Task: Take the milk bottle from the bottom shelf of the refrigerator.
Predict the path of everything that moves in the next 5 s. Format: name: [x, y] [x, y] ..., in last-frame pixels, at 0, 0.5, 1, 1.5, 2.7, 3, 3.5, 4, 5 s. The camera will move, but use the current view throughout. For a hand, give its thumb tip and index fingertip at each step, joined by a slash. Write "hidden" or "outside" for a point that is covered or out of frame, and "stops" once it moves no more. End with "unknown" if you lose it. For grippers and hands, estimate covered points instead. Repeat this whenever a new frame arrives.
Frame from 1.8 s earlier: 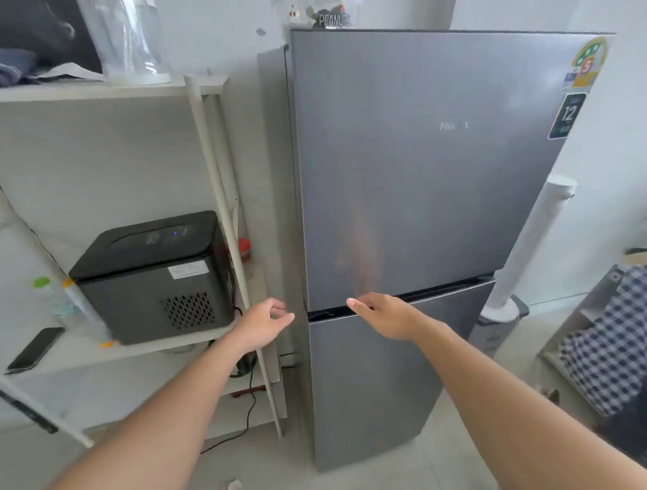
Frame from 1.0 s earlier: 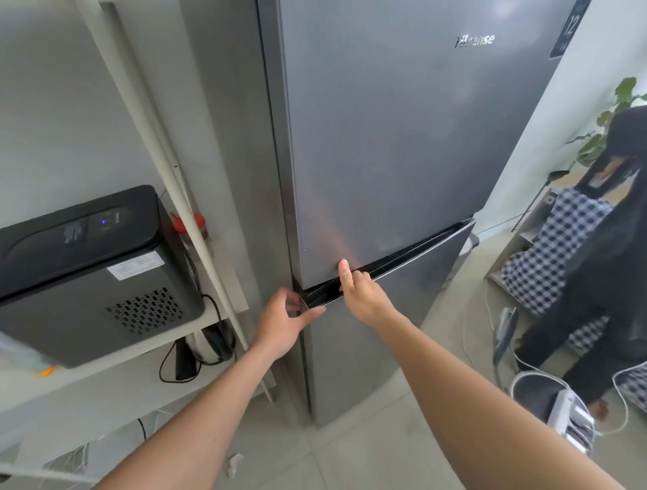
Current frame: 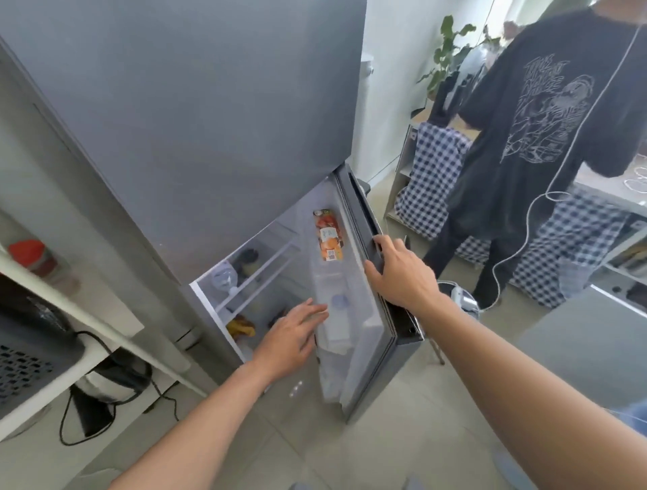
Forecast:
grey lower refrigerator door: [356, 303] [387, 288] [402, 272] [408, 266] [421, 268] [419, 271] [412, 280] [395, 297] [299, 326]
white plastic milk bottle: [337, 323] [337, 323] [337, 323] [413, 306] [396, 317] [394, 328] [337, 347] [329, 369] [218, 455]
blue bottle cap: [339, 301] [339, 301] [339, 301] [411, 286] [372, 299] [366, 312] [321, 324] [312, 334] [185, 410]
left hand: [311, 334]/[325, 312] [347, 338]/[357, 317] [405, 322]/[384, 307] [409, 328]/[400, 327] [370, 320]/[379, 320] [365, 330]/[373, 327] [319, 341]/[335, 350] [303, 349]/[327, 375] [181, 437]/[189, 476]
right hand: [367, 258]/[377, 237] [431, 247]/[426, 223] [447, 239]/[444, 222] [448, 241]/[444, 232] [451, 239]/[446, 235] [446, 243]/[443, 240] [446, 243]/[443, 229] [409, 267]/[411, 235] [253, 403]/[243, 364]

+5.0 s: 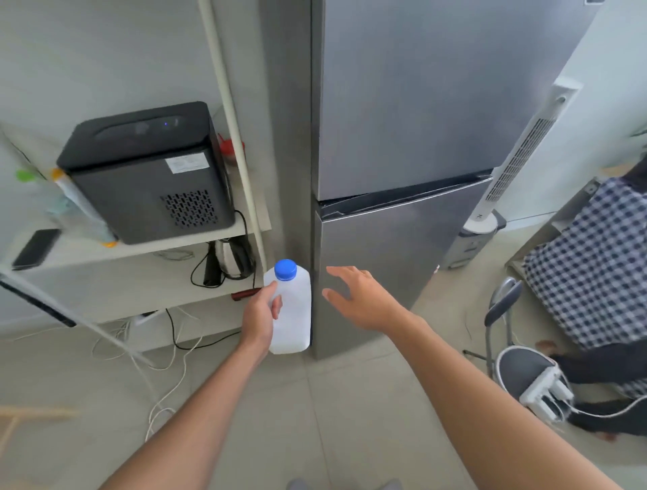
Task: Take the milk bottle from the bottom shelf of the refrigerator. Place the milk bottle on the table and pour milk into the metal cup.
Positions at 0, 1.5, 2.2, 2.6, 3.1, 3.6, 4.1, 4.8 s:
white plastic milk bottle: [289, 310] [182, 310] [133, 454] outside outside hidden hidden hidden
blue bottle cap: [286, 269] [146, 274] [45, 458] outside hidden hidden hidden hidden
left hand: [275, 284]/[267, 311] [145, 295]/[142, 323] outside outside unknown
right hand: [327, 292]/[331, 268] [188, 320]/[186, 279] [149, 458]/[94, 422] outside outside unknown

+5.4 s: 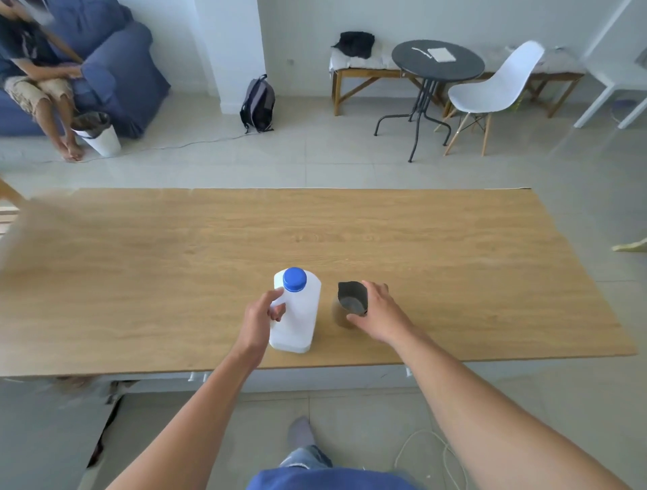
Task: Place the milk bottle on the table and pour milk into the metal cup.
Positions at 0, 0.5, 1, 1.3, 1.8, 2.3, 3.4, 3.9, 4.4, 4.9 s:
white plastic milk bottle: [295, 313] [301, 295] [307, 281] [308, 283] [303, 289] [302, 289] [307, 292] [310, 287] stops
blue bottle cap: [294, 279] [301, 273] [308, 259] [309, 263] [305, 258] [305, 259] [306, 260] [383, 261] [378, 315] [366, 313]
metal cup with handle: [351, 303] [352, 285] [352, 277] [349, 267] stops
left hand: [281, 290]/[274, 313] [285, 280]/[279, 302] [293, 268]/[291, 292] [293, 271]/[290, 294] [292, 270]/[298, 297] [291, 271]/[289, 298] [285, 270]/[283, 291] stops
right hand: [348, 314]/[364, 281] [342, 287]/[368, 272] [344, 272]/[374, 264] [326, 231]/[341, 241] [294, 256]/[322, 250] [294, 253]/[314, 245] [316, 268]/[299, 251] [379, 268]/[388, 252] [376, 317]/[386, 312] [376, 297]/[373, 307]

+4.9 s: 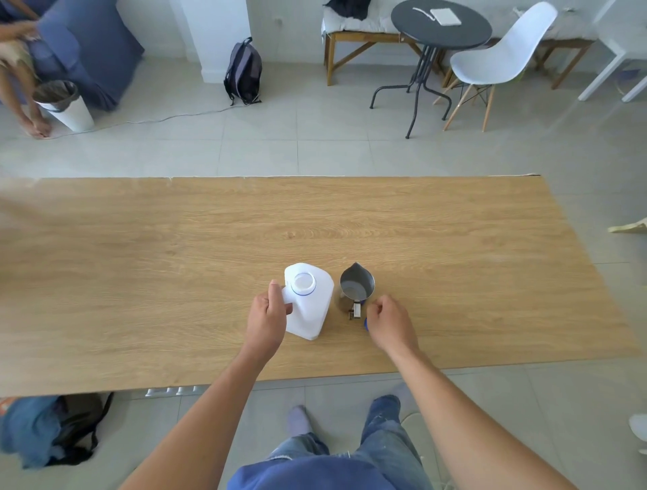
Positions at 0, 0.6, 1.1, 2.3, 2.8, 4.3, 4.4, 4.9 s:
white plastic milk bottle: [307, 302] [308, 305] [296, 307] [272, 299] [270, 296] [267, 290] stops
left hand: [279, 288]/[271, 312] [288, 273]/[277, 302] [322, 291]/[290, 293] [327, 296]/[302, 289] [328, 296]/[302, 288] [332, 296]/[306, 281] stops
right hand: [378, 305]/[374, 315] [359, 307]/[355, 316] [359, 311]/[357, 312] [359, 309]/[358, 312] [356, 307]/[357, 318] stops

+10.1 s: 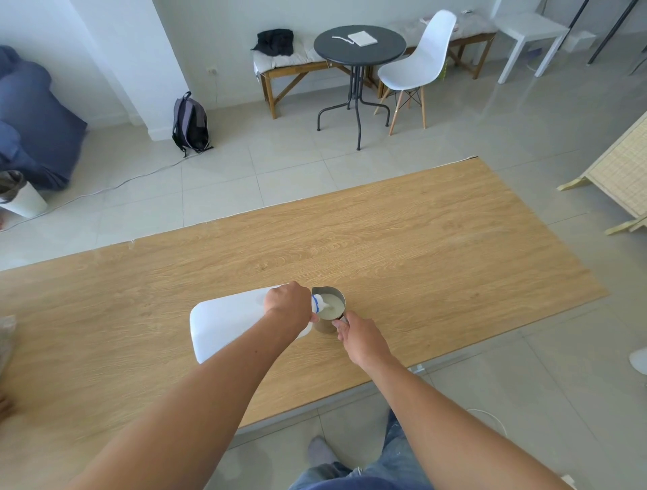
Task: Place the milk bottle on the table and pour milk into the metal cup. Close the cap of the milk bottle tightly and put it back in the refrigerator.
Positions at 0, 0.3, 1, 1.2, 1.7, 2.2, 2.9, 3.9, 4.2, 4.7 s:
white plastic milk bottle: [249, 320] [248, 320] [249, 320] [248, 320] [253, 330] [272, 315] [269, 323] stops
blue bottle cap: hidden hidden hidden hidden hidden hidden [357, 330] [259, 292] [261, 297] [262, 300]
metal cup with handle: [329, 308] [328, 308] [328, 308] [328, 308] [328, 308] [319, 311] [307, 323] stops
left hand: [315, 313]/[294, 301] [315, 314]/[294, 301] [316, 313]/[296, 298] [316, 313]/[295, 301] [310, 317]/[286, 320] [278, 288]/[253, 312] [258, 314]/[254, 339] [254, 312]/[261, 328] stops
right hand: [339, 320]/[340, 331] [337, 319]/[341, 331] [336, 320]/[341, 331] [336, 320]/[341, 332] [335, 323]/[334, 332] [327, 322]/[337, 341] [356, 334]/[357, 323] [249, 297]/[266, 284] [260, 303]/[248, 283] [260, 306]/[266, 286]

